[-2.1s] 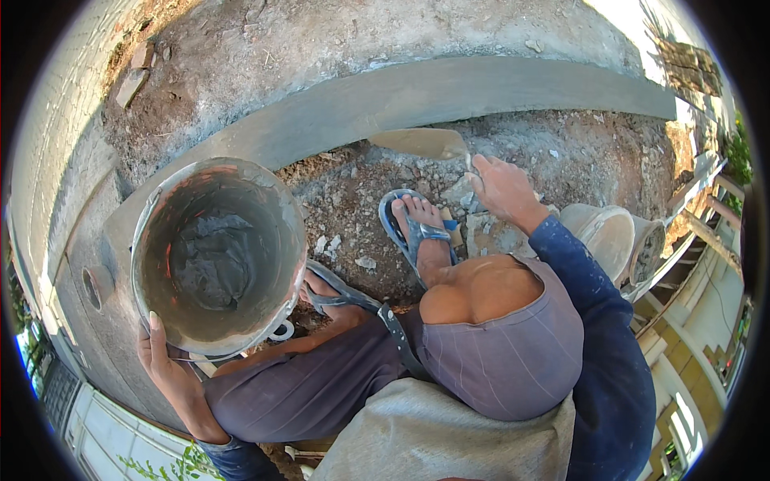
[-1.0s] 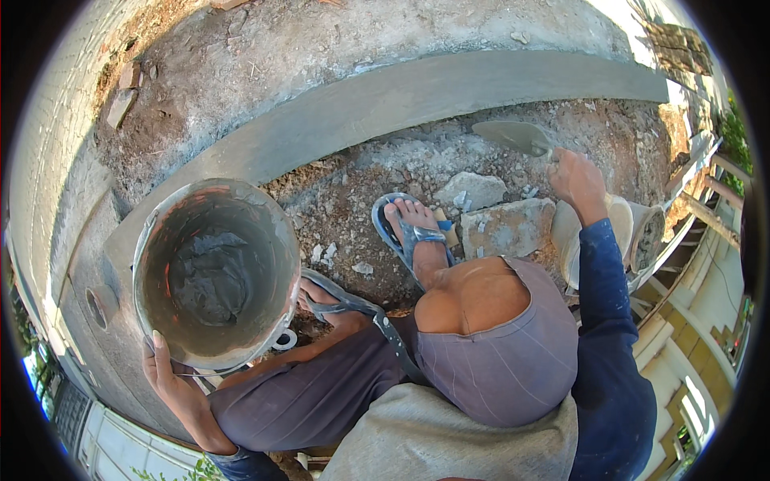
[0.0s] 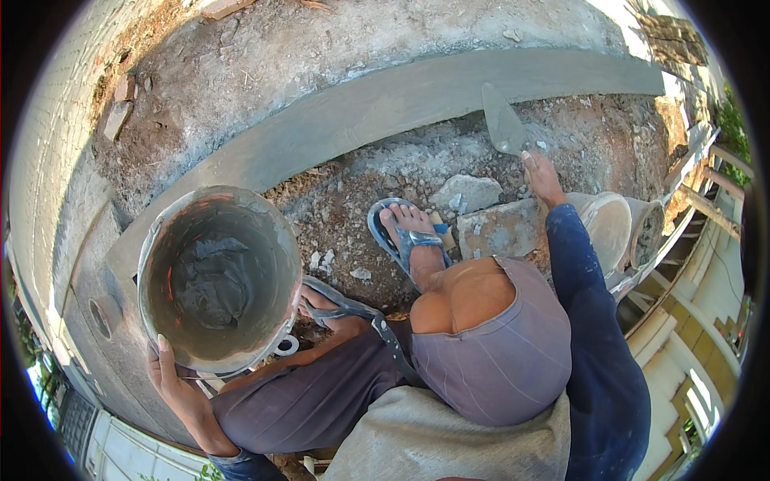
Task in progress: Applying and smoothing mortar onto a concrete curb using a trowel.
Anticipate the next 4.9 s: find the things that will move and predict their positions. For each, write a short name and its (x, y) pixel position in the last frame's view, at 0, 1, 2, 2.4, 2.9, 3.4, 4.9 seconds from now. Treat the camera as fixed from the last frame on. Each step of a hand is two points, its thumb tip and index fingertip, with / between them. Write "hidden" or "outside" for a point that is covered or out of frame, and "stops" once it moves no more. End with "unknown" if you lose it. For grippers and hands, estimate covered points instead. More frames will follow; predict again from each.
metal trowel with wooden handle: (507, 130) (522, 120) (500, 107) (284, 200) (329, 159) (339, 244) (483, 144)
left hand: (157, 342)/(162, 326) (156, 343)/(164, 330) (154, 339)/(165, 327) (159, 326)/(177, 335) (166, 309)/(180, 331) (153, 312)/(171, 319) (151, 318)/(165, 311)
right hand: (523, 155)/(524, 162) (526, 136)/(522, 149) (508, 140)/(509, 148) (360, 183)/(349, 167) (377, 104)/(368, 103) (396, 238)/(385, 217) (499, 193)/(503, 181)

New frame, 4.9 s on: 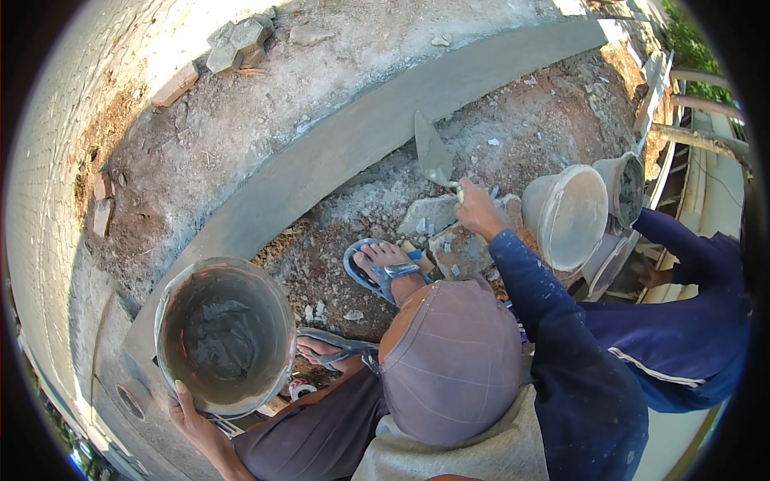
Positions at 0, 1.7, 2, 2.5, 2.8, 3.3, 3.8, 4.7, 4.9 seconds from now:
metal trowel with wooden handle: (436, 159) (394, 177) (455, 153) (405, 178) (470, 141) (459, 143) (468, 136) (459, 144) (382, 170)
right hand: (463, 201)/(465, 188) (397, 195)/(406, 197) (453, 192)/(461, 188) (448, 206)/(447, 192) (474, 184)/(481, 173) (463, 189)/(470, 177) (472, 178)/(476, 169) (462, 189)/(469, 176) (418, 208)/(422, 195)

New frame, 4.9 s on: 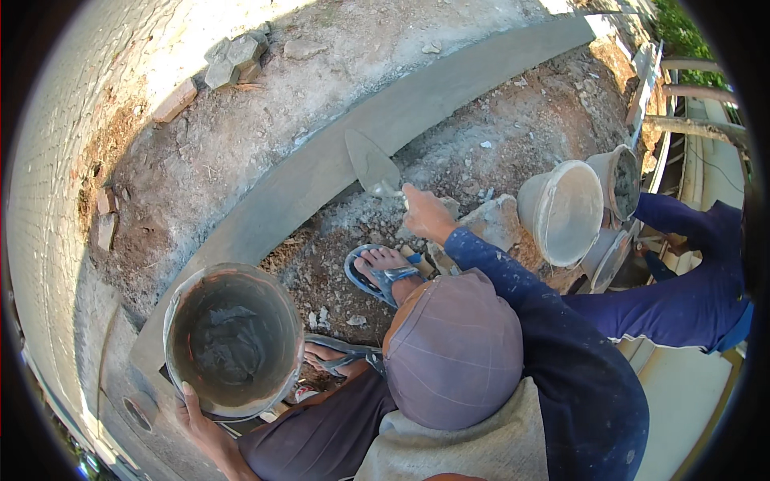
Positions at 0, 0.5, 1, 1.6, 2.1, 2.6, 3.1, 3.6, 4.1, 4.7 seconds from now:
gray mortar bucket with orange streaks: (233, 342) (234, 344) (232, 345) (234, 345) (234, 346) (233, 347) (231, 348) (234, 333) (245, 319) (246, 310)
metal trowel with wooden handle: (379, 173) (450, 140) (397, 176) (369, 228) (423, 177) (415, 160) (431, 122) (249, 267) (247, 304) (246, 266)
left hand: (181, 385)/(194, 380) (182, 391)/(193, 387) (183, 394)/(194, 387) (183, 394)/(194, 385) (183, 393)/(193, 385) (181, 394)/(191, 385) (184, 394)/(200, 393) (190, 368)/(209, 388) (188, 357)/(206, 373) (183, 348)/(201, 356)
right hand: (416, 209)/(419, 196) (446, 155)/(450, 157) (401, 190)/(406, 193) (401, 236)/(399, 243) (456, 206)/(464, 197) (445, 186)/(454, 180) (458, 163)/(467, 154) (319, 266)/(306, 254) (299, 307)/(292, 295) (304, 271)/(292, 258)

